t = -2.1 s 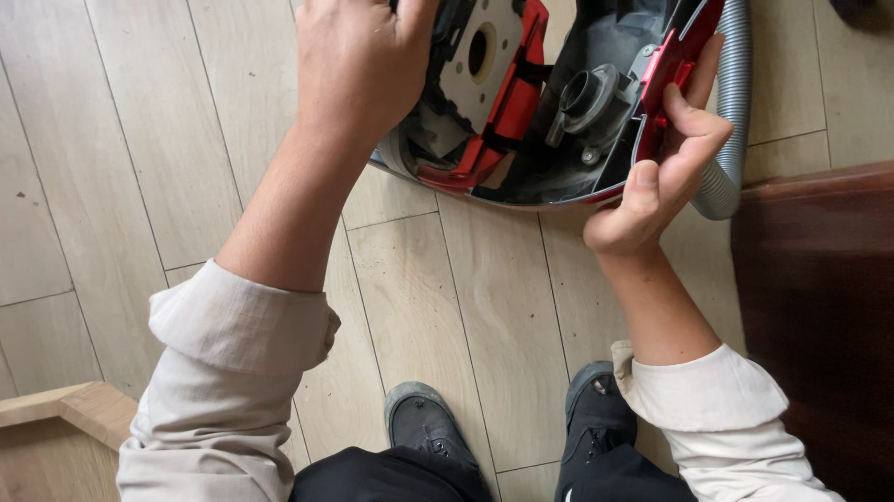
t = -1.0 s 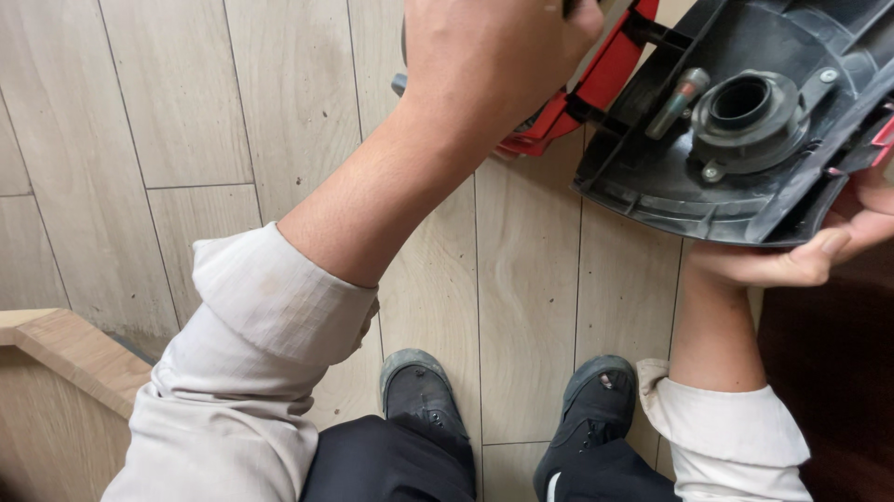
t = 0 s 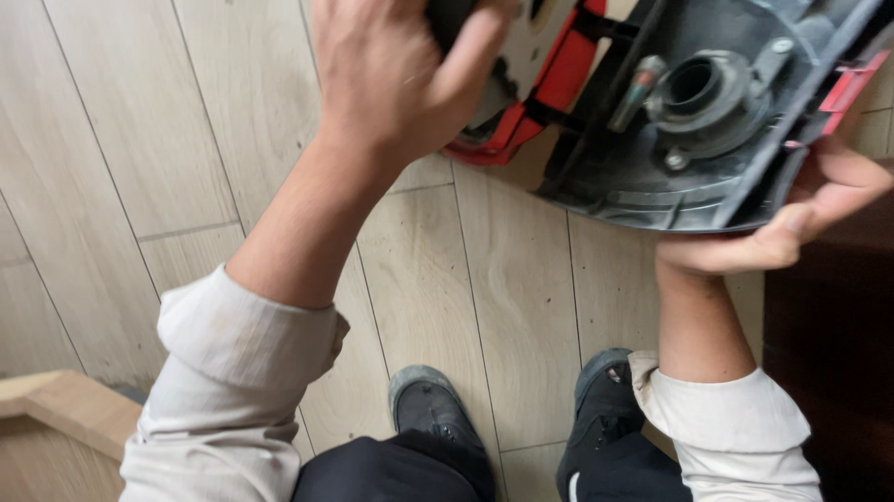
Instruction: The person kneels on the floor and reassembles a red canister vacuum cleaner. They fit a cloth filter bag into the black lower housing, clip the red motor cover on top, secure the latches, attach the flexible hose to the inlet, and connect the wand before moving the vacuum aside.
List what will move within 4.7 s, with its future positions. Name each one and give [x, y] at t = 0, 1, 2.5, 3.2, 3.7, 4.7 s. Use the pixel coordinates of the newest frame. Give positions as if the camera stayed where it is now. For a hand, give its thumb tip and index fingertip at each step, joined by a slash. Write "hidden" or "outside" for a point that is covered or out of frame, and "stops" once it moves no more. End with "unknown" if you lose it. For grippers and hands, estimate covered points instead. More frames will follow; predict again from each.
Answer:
red canister vacuum cleaner: [524, 70] outside outside outside outside [510, 24]
red hinged vacuum lid: [705, 112] outside [606, 59] outside outside [578, 35]
right hand: [821, 220]/[807, 139] [634, 141]/outside [565, 140]/outside [540, 129]/outside [531, 125]/outside [503, 203]/outside

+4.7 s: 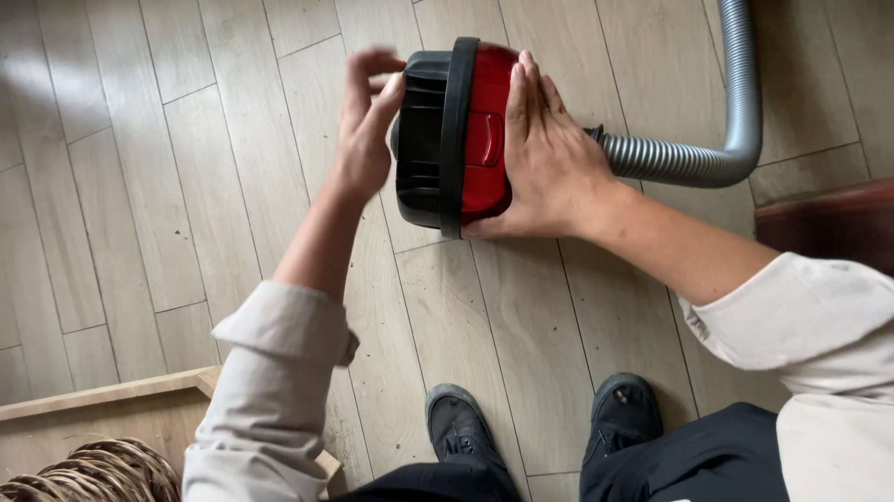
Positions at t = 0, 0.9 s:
red canister vacuum cleaner: [458, 139] [449, 158]
red hinged vacuum lid: [496, 139] [463, 137]
left hand: [402, 85]/[408, 55] [383, 165]/[403, 95]
right hand: [471, 239]/[519, 66] [471, 233]/[518, 138]

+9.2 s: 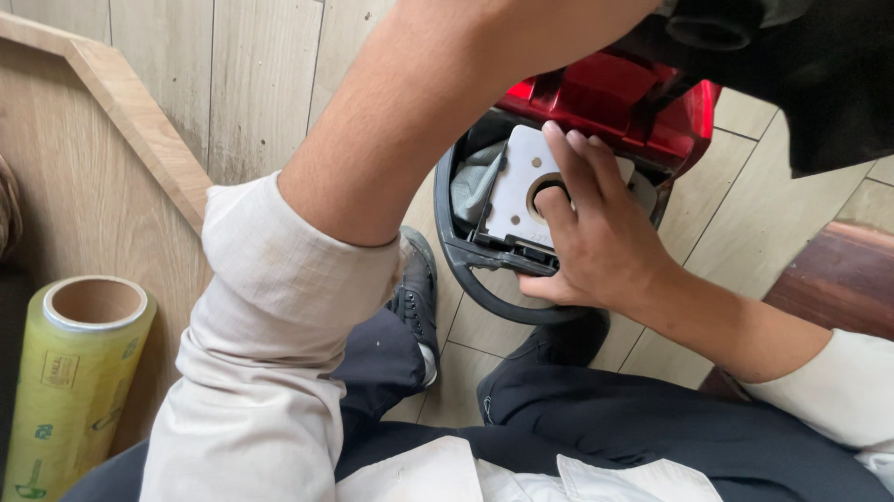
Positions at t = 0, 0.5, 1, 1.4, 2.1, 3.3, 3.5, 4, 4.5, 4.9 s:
red canister vacuum cleaner: [573, 160] [567, 159] [575, 158] [558, 163] [551, 174] [570, 199] [571, 199] [568, 198] [573, 196] [568, 189]
right hand: [525, 281]/[552, 196] [523, 287]/[498, 195] [532, 275]/[521, 235] [548, 278]/[582, 218] [588, 249]/[569, 234] [568, 267]/[583, 253] [569, 262]/[582, 259] [540, 322]/[575, 268] [535, 344]/[567, 279] [597, 330]/[646, 255]

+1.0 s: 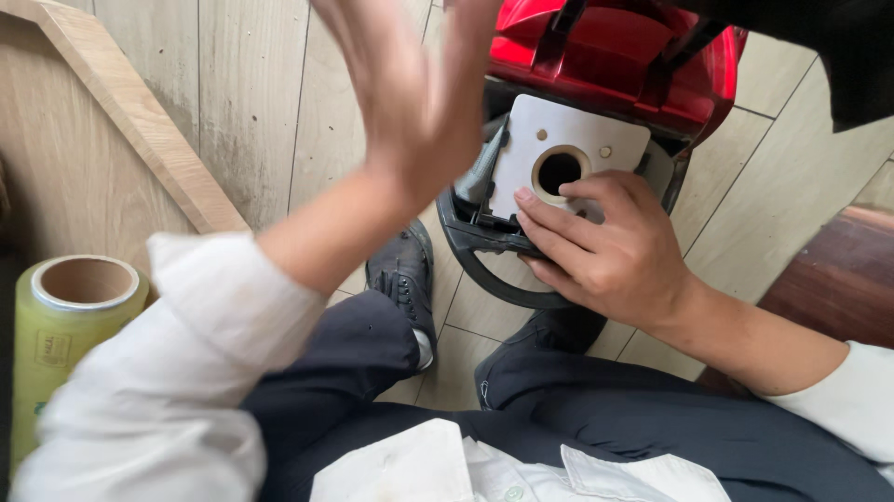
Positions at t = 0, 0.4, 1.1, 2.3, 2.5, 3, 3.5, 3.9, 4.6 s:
red canister vacuum cleaner: [587, 132] [568, 138] [560, 151] [580, 177] [581, 177] [578, 177] [583, 175] [578, 167] [559, 159]
right hand: [538, 258]/[527, 215] [555, 260]/[592, 197] [597, 231]/[578, 215] [575, 250]/[592, 234] [577, 245]/[591, 241] [544, 306]/[583, 251] [539, 329]/[574, 262] [604, 316]/[659, 237] [591, 274]/[604, 221]

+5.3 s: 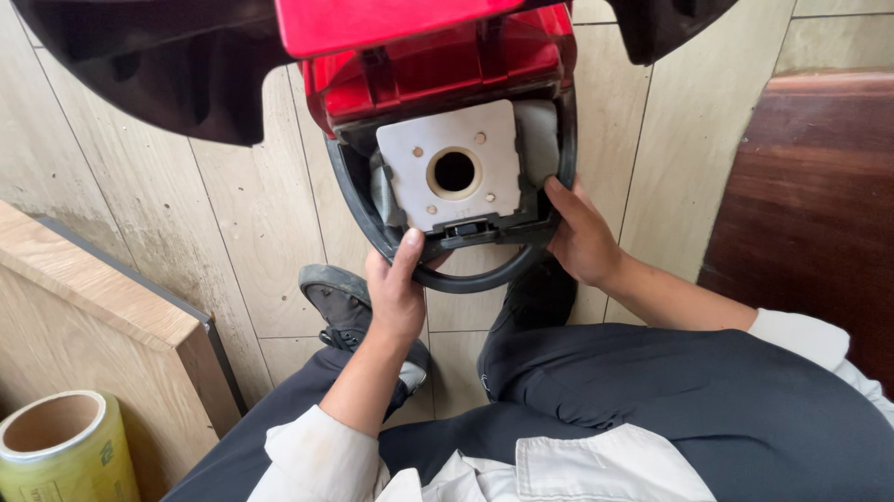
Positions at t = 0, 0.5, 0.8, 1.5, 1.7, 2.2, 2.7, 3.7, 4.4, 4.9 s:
red canister vacuum cleaner: [450, 139] [431, 126] [438, 122] [440, 122] [439, 122] [438, 118] [437, 117] [449, 121] [450, 118] [445, 102]
left hand: [410, 231]/[427, 219] [391, 219]/[408, 199] [388, 216]/[405, 194] [396, 217]/[412, 195] [397, 219]/[412, 198] [390, 216]/[410, 199] [388, 215]/[411, 199] [404, 218]/[415, 194] [406, 210]/[417, 190] [408, 189]/[410, 184]
right hand: [551, 182]/[530, 160] [533, 155]/[553, 145] [520, 218]/[522, 169] [497, 210]/[532, 172] [500, 209]/[535, 177] [497, 215]/[539, 191] [500, 227]/[532, 173] [541, 177]/[552, 149] [550, 175]/[543, 115] [541, 151]/[532, 130]

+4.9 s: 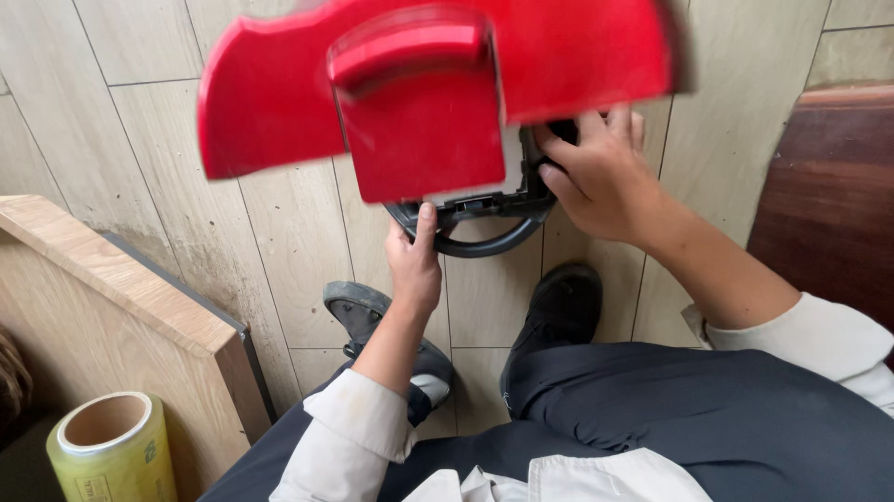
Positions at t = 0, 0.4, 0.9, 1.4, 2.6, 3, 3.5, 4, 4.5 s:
red canister vacuum cleaner: [461, 125] [448, 64] [446, 80] [444, 94] [431, 45] outside outside outside outside
red hinged vacuum lid: [433, 84] [418, 18] [445, 82] [443, 96] [431, 54] [437, 41] [437, 35] [481, 30] [529, 11]
left hand: [427, 208]/[430, 204] [355, 142]/[345, 140] [379, 215]/[348, 142] [332, 134]/[381, 111] [393, 152]/[424, 164] outside [328, 22]/outside [467, 148]/[518, 161] [475, 150]/[476, 118]
right hand: [555, 169]/[545, 149] [624, 55]/outside [550, 176]/[548, 91] [525, 141]/[532, 101] [518, 161]/[507, 152] outside outside [625, 131]/[604, 140] [601, 95]/[579, 88]

